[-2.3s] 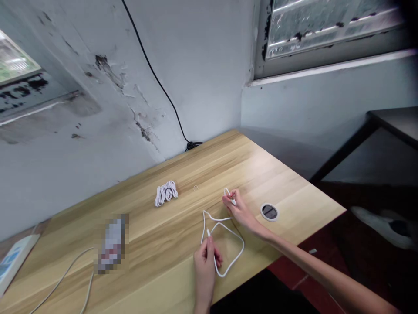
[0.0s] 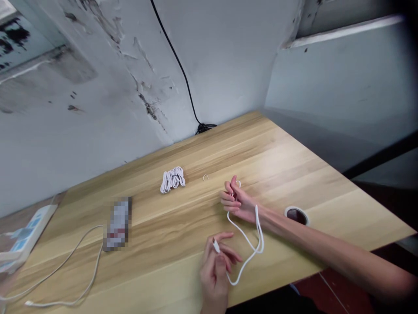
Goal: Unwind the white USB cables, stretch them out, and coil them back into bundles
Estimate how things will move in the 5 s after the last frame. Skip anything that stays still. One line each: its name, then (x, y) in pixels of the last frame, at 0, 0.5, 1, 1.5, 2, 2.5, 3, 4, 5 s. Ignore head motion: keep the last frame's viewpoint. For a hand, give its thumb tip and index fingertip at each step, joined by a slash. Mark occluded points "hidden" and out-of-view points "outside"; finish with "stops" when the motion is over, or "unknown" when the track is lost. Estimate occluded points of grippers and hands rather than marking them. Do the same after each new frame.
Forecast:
white USB cable: (247, 241) (242, 221) (230, 208) (220, 194) (218, 205) (219, 217) (220, 210) (221, 220) (232, 194)
left hand: (221, 252)/(231, 275) (216, 222)/(227, 243) (202, 195)/(207, 208) (175, 188)/(178, 199) (176, 196)/(170, 203) (178, 196)/(172, 204) (183, 199)/(180, 207) (176, 194)/(177, 193) (222, 219)/(221, 213)
right hand: (231, 177)/(232, 194) (220, 193)/(226, 207) (219, 199)/(222, 210) (222, 196)/(227, 198) (221, 216)/(220, 212) (228, 204)/(214, 201) (232, 179)/(231, 187) (221, 216)/(234, 225) (233, 175)/(234, 186)

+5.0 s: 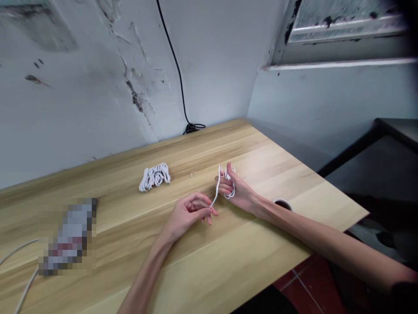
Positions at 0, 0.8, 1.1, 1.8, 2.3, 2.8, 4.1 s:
white USB cable: (223, 184) (217, 199) (217, 201) (218, 202) (220, 205) (217, 221) (199, 201)
left hand: (213, 210)/(212, 205) (208, 202)/(203, 197) (207, 202)/(203, 197) (208, 205)/(204, 200) (207, 200)/(208, 193) (217, 209)/(214, 212) (198, 191)/(195, 198)
right hand: (225, 164)/(225, 177) (208, 193)/(205, 202) (208, 195)/(208, 208) (216, 218)/(224, 214) (213, 222)/(222, 219) (208, 238)/(219, 235) (203, 211)/(205, 205)

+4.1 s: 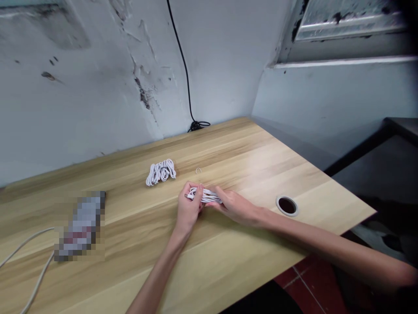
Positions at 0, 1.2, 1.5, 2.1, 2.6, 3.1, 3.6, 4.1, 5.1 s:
white USB cable: (204, 195) (203, 199) (202, 199) (202, 199) (182, 188) (183, 190) (200, 200) stops
small white twist tie: (199, 171) (199, 171) (199, 171) (199, 171) (199, 171) (198, 173) (198, 180) stops
left hand: (204, 186)/(201, 192) (200, 187)/(197, 199) (201, 188)/(197, 200) (199, 187)/(194, 197) (175, 180)/(174, 191) (176, 180)/(176, 190) (199, 186)/(197, 188) (196, 185)/(194, 189) (195, 187)/(193, 190)
right hand: (208, 205)/(210, 200) (206, 207)/(208, 211) (207, 204)/(214, 213) (207, 203)/(212, 217) (210, 173)/(213, 177) (199, 170)/(205, 174) (201, 179)/(206, 181) (201, 181)/(204, 184) (205, 178)/(202, 179)

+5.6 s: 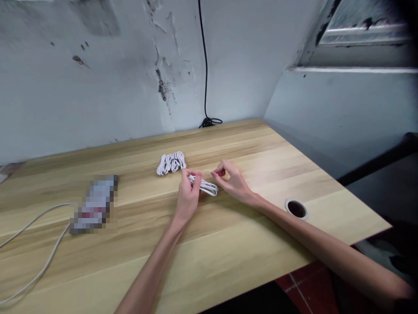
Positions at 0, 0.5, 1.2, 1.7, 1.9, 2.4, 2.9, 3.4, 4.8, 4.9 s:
white USB cable: (203, 185) (198, 181) (202, 175) (204, 174) (204, 172) (206, 173) (208, 174) (208, 175) (205, 177) (205, 177)
small white twist tie: (210, 174) (206, 182) (205, 177) (206, 175) (205, 174) (207, 174) (209, 174) (209, 175) hidden hidden
left hand: (201, 174)/(197, 177) (197, 178)/(191, 179) (201, 176)/(197, 174) (204, 177)/(202, 170) (204, 176)/(202, 169) (206, 177)/(206, 172) (208, 178)/(210, 175) stops
right hand: (214, 174)/(218, 177) (207, 179)/(212, 189) (209, 177)/(211, 182) (209, 177)/(212, 181) (210, 176)/(212, 180) (212, 174)/(213, 178) (213, 175)/(214, 178) (212, 180)/(213, 182) stops

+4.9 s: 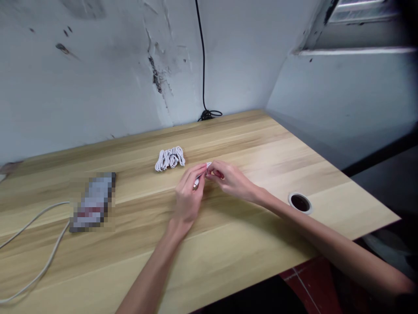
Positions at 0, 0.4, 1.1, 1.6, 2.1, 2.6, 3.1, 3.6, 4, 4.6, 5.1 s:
white USB cable: (204, 172) (204, 172) (205, 174) (206, 173) (205, 174) (206, 176) (206, 176) (206, 178) stops
left hand: (205, 177)/(211, 169) (204, 172)/(206, 167) (206, 172)/(209, 169) (205, 172)/(206, 169) (205, 170)/(202, 167) (205, 173)/(202, 166) (205, 172)/(203, 165) (205, 172)/(203, 167) (204, 171)/(202, 167) (204, 171)/(201, 167) (208, 173)/(205, 169)
right hand: (209, 175)/(210, 178) (208, 175)/(208, 167) (211, 178)/(210, 176) (211, 177)/(207, 171) (208, 177)/(207, 174) (208, 175)/(205, 178) (209, 175)/(206, 181) (209, 176)/(208, 182) (209, 176)/(207, 180) (206, 178)/(208, 180) (208, 181)/(210, 186)

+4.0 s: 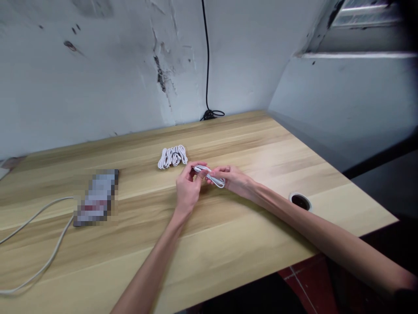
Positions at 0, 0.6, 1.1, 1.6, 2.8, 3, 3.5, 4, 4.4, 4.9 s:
white USB cable: (209, 176) (208, 177) (210, 179) (209, 179) (209, 178) (209, 178) (212, 168) stops

